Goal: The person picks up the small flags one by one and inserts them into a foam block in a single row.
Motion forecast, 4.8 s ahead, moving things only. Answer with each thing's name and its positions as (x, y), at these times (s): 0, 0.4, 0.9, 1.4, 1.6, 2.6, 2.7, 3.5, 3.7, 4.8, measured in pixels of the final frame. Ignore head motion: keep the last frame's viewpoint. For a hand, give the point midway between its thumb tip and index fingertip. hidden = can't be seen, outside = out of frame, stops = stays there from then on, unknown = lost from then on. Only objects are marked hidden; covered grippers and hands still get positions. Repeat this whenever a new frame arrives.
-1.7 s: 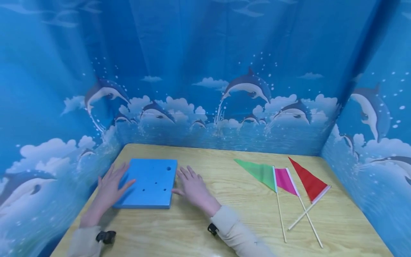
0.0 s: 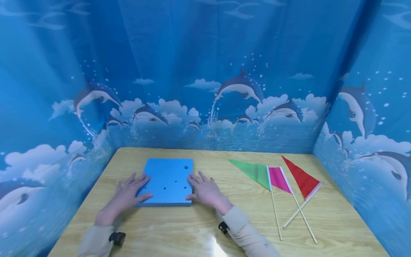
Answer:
blue foam block: (166, 181) (177, 181) (191, 182) (204, 184) (208, 185) (216, 188) stops
green flag: (259, 173) (259, 173) (259, 173) (259, 173) (259, 173) (259, 173) (259, 173) (259, 173) (260, 174) (261, 157)
left hand: (150, 186) (160, 187) (173, 188) unknown

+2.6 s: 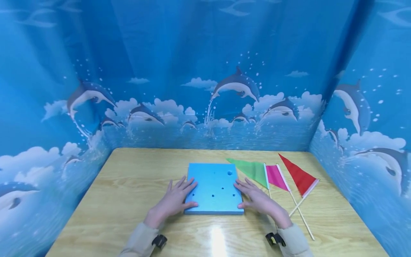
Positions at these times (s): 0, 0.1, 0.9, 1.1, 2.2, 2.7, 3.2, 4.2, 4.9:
green flag: (257, 172) (257, 172) (257, 172) (257, 172) (258, 155) (241, 139) (218, 135) (187, 143) (187, 147)
right hand: (236, 195) (237, 193) (272, 191) (271, 196) (264, 176) (245, 161) (220, 155) (192, 163) (191, 168)

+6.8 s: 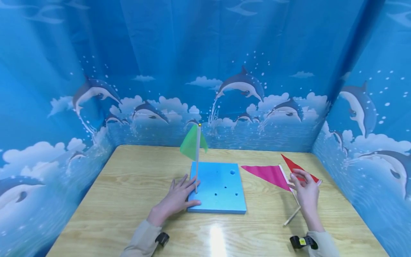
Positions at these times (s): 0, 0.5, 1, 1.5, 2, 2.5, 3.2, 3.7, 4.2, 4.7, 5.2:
red flag: (302, 173) (302, 173) (305, 181) (289, 175) (292, 161) (274, 145) (231, 136) (216, 135) (211, 143) stops

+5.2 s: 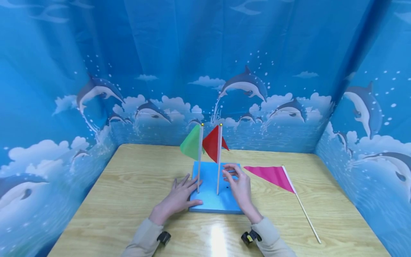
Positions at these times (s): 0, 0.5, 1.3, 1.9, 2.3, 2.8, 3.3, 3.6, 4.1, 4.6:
pink flag: (279, 177) (279, 177) (279, 177) (281, 177) (278, 171) (274, 153) (257, 142) (250, 139) (245, 141) (238, 148)
right hand: (223, 169) (256, 165) (296, 186) (299, 201) (295, 193) (278, 175) (260, 165) (251, 162) (245, 164) (240, 170)

